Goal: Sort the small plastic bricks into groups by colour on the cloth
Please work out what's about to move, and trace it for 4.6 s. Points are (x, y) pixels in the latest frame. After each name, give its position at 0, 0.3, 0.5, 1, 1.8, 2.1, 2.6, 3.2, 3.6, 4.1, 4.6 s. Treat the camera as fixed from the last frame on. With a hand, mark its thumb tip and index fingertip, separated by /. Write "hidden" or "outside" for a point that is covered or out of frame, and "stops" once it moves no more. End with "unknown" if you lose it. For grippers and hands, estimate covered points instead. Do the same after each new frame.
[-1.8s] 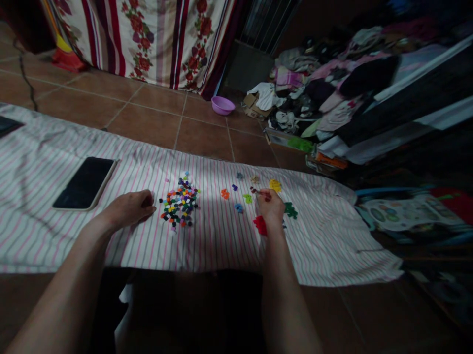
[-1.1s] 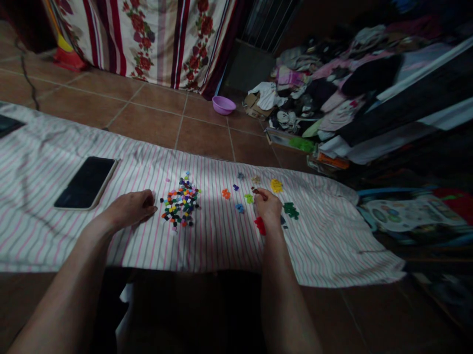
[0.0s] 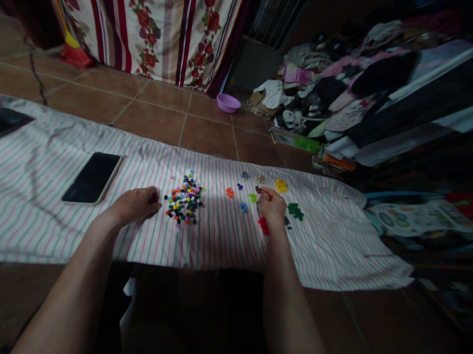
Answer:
small white brick: hidden hidden hidden hidden hidden hidden (197, 192) (214, 184) (259, 185) (259, 196) (258, 194)

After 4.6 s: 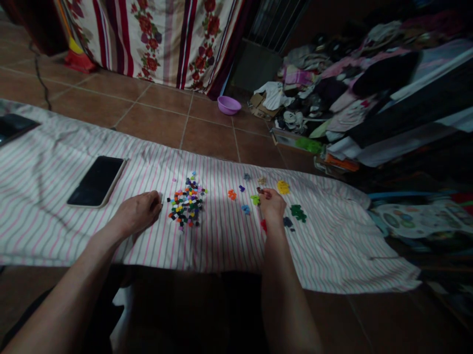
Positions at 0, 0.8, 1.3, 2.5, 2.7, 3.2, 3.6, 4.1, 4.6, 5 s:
small white brick: hidden hidden hidden (202, 195) (203, 195) (205, 193) (207, 192) (220, 188) (244, 186) (262, 191)
left hand: (159, 204)/(157, 205) (158, 204)/(157, 205) (158, 203)/(157, 204) (161, 198)/(162, 200) stops
right hand: (261, 195)/(260, 192) (267, 191)/(265, 191) (220, 192)/(215, 192) (205, 194)/(200, 194) (206, 195)/(200, 195) (209, 194)/(204, 194) (210, 196)/(206, 194) (223, 190)/(219, 188) (246, 187)/(243, 184) (266, 192)/(263, 189)

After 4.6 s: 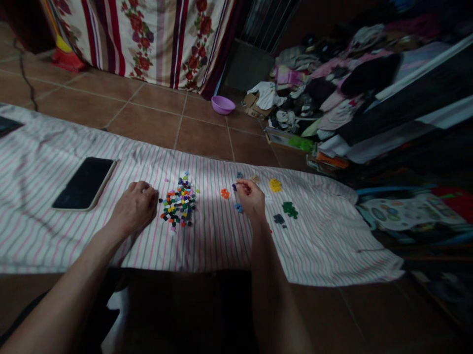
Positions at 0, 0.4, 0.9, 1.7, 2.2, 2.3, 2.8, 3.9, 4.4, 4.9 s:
small white brick: (236, 185) (255, 190) (255, 196) (254, 196) hidden hidden hidden hidden hidden hidden
right hand: (239, 186)/(236, 183) (258, 190)/(256, 188) (260, 196)/(256, 193) (258, 195)/(255, 192) (257, 196)/(253, 193) (256, 195)/(253, 193) (236, 187)/(231, 186) (202, 198)/(188, 196) (195, 198)/(188, 198) (190, 200)/(187, 201)

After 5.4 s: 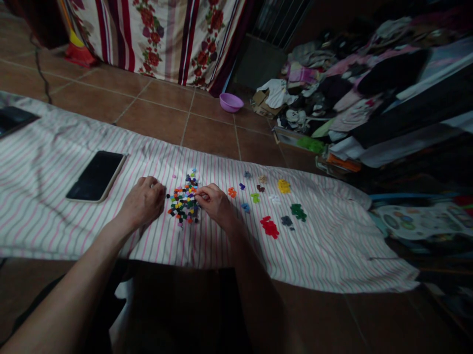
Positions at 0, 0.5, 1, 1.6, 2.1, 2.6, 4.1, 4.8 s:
small white brick: (196, 195) (198, 193) (203, 187) (220, 185) (253, 184) (265, 192) (263, 196) hidden
right hand: (198, 197)/(196, 197) (200, 195)/(199, 195) (207, 192)/(202, 188) (223, 188)/(220, 186) (256, 185)/(255, 182) (271, 194)/(268, 191) (269, 198)/(263, 192) (268, 200)/(261, 194)

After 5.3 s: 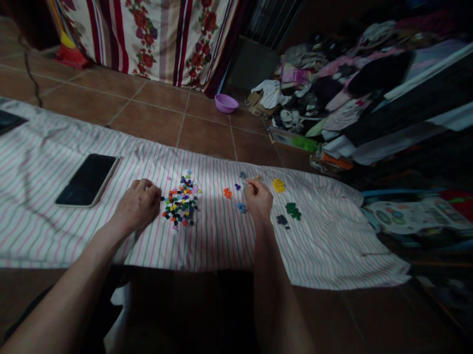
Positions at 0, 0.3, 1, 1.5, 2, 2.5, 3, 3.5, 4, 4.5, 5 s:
small white brick: hidden hidden hidden (188, 184) (192, 186) (198, 185) (206, 184) (243, 181) (259, 188) (255, 192) hidden
right hand: (250, 186)/(245, 182) (210, 186)/(201, 183) (193, 185)/(188, 185) (192, 184)/(188, 187) (194, 187)/(192, 188) (201, 187)/(196, 186) (209, 186)/(204, 184) (246, 182)/(245, 177) (263, 189)/(260, 187) (258, 193)/(255, 189) (257, 195)/(254, 186)

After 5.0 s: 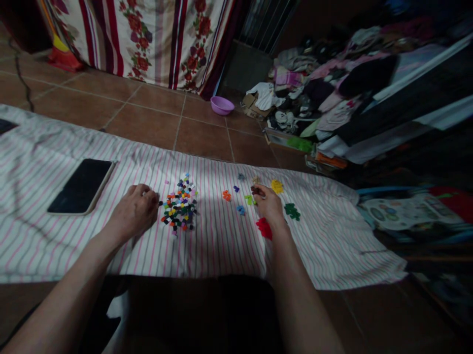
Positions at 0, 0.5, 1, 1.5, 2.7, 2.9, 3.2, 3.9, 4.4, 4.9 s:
right hand: (256, 196)/(252, 187) (251, 194)/(248, 185) (252, 192)/(248, 188) (251, 192)/(248, 188) (264, 201)/(256, 200) (257, 205)/(251, 201) (250, 204)/(248, 195) (246, 203)/(242, 201) stops

